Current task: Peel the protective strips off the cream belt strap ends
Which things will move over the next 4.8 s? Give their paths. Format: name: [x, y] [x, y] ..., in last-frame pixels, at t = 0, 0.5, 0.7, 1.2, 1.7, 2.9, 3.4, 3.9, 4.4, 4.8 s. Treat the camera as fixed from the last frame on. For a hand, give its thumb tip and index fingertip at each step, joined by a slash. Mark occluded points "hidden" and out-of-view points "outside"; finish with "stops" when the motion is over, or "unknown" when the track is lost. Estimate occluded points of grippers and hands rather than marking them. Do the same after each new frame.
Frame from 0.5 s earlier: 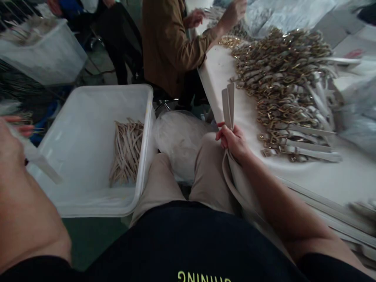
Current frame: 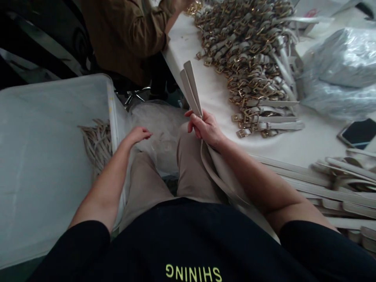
bunch of cream belt straps: [197, 110] [194, 109] [194, 111] [186, 116] [161, 122] [185, 99] [189, 102] [188, 99] [161, 128] [158, 128]
translucent protective strip: hidden hidden hidden [141, 131] [156, 135] [166, 150] [171, 158] [137, 151] [155, 152] [160, 154]
left hand: [150, 133]/[148, 135] [167, 135]/[167, 136] [160, 128]/[162, 132] [148, 134]/[142, 136] [168, 154]/[168, 146] [164, 167]/[164, 175] [170, 182]/[170, 177] [149, 158]/[146, 148] [164, 155]/[154, 135] [166, 160]/[165, 156]
right hand: [188, 112]/[185, 116] [188, 116]/[184, 118] [186, 117]/[183, 118] [177, 124]/[178, 128] [149, 135]/[154, 140] [166, 108]/[170, 113] [171, 109]/[174, 112] [174, 109]/[172, 115] [149, 145]/[156, 144] [154, 143]/[157, 143]

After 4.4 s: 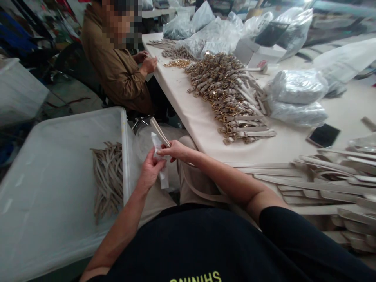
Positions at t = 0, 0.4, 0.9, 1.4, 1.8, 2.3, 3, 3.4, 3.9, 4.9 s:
bunch of cream belt straps: [164, 140] [163, 141] [163, 141] [163, 142] [163, 147] [163, 150] [163, 150] [165, 155] [167, 160] [162, 157]
translucent protective strip: [160, 159] [164, 161] [168, 166] [145, 157] [148, 156] [151, 160] [143, 157] [136, 157] [134, 158] [137, 160]
single cream belt strap: hidden hidden hidden hidden hidden hidden [189, 179] [155, 163] [156, 164] [153, 161]
left hand: [167, 161]/[160, 147] [169, 166]/[169, 164] [173, 175]/[174, 176] [155, 161]/[155, 161] [160, 161]/[160, 158] [164, 164]/[163, 165] [155, 164]/[154, 164] [148, 161]/[146, 160] [140, 158]/[138, 160] [150, 160]/[150, 162]
right hand: [156, 153]/[161, 152] [159, 153]/[162, 152] [158, 152]/[161, 152] [159, 145]/[155, 153] [159, 155]/[157, 160] [162, 158]/[161, 160] [159, 161]/[157, 166] [162, 166]/[164, 167] [166, 167]/[172, 170] [161, 165]/[166, 169]

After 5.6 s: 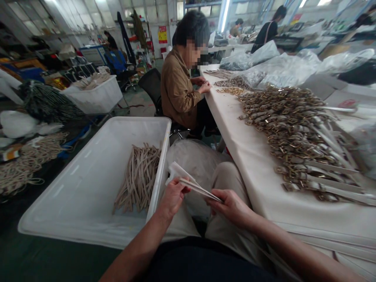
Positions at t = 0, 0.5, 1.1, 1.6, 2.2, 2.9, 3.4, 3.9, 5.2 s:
bunch of cream belt straps: [207, 194] [180, 179] [166, 196] [171, 195] [188, 202] [191, 196] [205, 179] [188, 205] [220, 160]
translucent protective strip: [176, 172] [129, 155] [111, 183] [153, 191] [149, 188] [151, 187] [167, 185] [168, 189] [210, 202]
single cream belt strap: [188, 179] [148, 165] [146, 196] [163, 198] [168, 196] [176, 193] [191, 200] [182, 197] [213, 216]
left hand: [188, 177]/[186, 181] [152, 172]/[147, 168] [130, 189]/[121, 177] [164, 201]/[161, 203] [172, 199]/[168, 198] [180, 198]/[177, 196] [179, 193]/[176, 192] unknown
right hand: [206, 199]/[209, 207] [177, 187]/[182, 195] [161, 206]/[170, 212] [172, 206]/[179, 212] [187, 209]/[192, 217] [193, 206]/[199, 213] [196, 187]/[191, 189] [190, 204]/[184, 205] [207, 164]/[210, 168]

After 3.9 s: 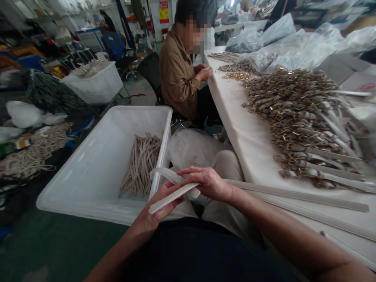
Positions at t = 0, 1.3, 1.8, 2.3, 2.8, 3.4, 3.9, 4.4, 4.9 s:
bunch of cream belt straps: [185, 189] [218, 147] [222, 147] [219, 147] [225, 140] [229, 136] [251, 126] [244, 128] [237, 130]
translucent protective strip: [166, 174] [206, 187] [208, 188] [203, 191] [201, 168] [146, 178] [70, 156] hidden hidden
single cream belt strap: [179, 181] [208, 199] [209, 201] [204, 202] [199, 172] [160, 179] [71, 160] hidden hidden
right hand: [186, 187]/[181, 188] [205, 151]/[208, 155] [209, 148]/[211, 151] [205, 150]/[207, 151] [212, 143]/[214, 146] [216, 139]/[221, 145] [241, 126]/[235, 133] [241, 126]/[231, 135] [233, 130]/[226, 136]

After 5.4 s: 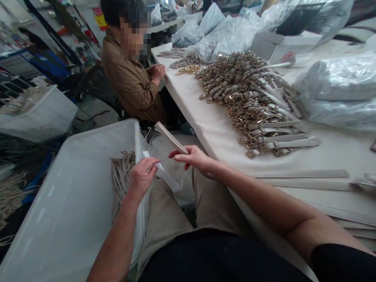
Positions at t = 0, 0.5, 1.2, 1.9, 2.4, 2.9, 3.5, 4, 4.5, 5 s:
bunch of cream belt straps: [181, 149] [172, 168] [183, 150] [182, 147] [177, 153] [168, 166] [173, 172] [171, 173] [172, 179] [158, 177]
translucent protective strip: [164, 175] [156, 167] [177, 166] [180, 169] [175, 172] [153, 182] [127, 193] [131, 192] [126, 203] [108, 213]
single cream belt strap: hidden hidden hidden hidden hidden hidden [154, 185] [156, 183] [157, 190] [146, 194]
left hand: [154, 165]/[160, 162] [140, 142]/[143, 139] [168, 239]/[165, 208] [187, 184]/[185, 181] [183, 183]/[180, 183] unknown
right hand: [173, 158]/[171, 156] [164, 181]/[167, 181] [174, 159]/[176, 161] [175, 154]/[175, 156] [172, 159]/[172, 161] [167, 171]/[172, 173] [167, 182]/[173, 183] [171, 179]/[175, 178] [170, 186]/[167, 187] [157, 189]/[151, 187]

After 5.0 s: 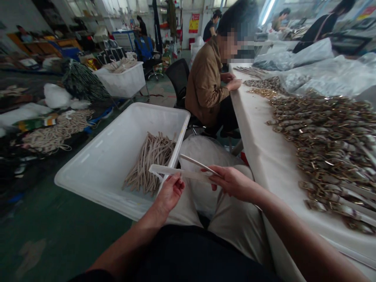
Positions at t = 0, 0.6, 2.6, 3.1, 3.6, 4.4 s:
bunch of cream belt straps: [207, 168] [196, 172] [224, 206] [239, 158] [238, 159] [265, 149]
translucent protective strip: [157, 170] [161, 167] [162, 181] [226, 199] [232, 204] [219, 181]
single cream belt strap: [189, 175] [184, 174] [173, 196] [228, 211] [234, 213] [228, 174]
left hand: [183, 173]/[178, 176] [192, 177]/[189, 176] [140, 153]/[147, 147] [209, 175]/[209, 171] unknown
right hand: [204, 177]/[195, 172] [202, 179]/[193, 174] [237, 236]/[225, 228] [234, 162]/[220, 158] [228, 162]/[224, 165] [248, 151]/[246, 156]

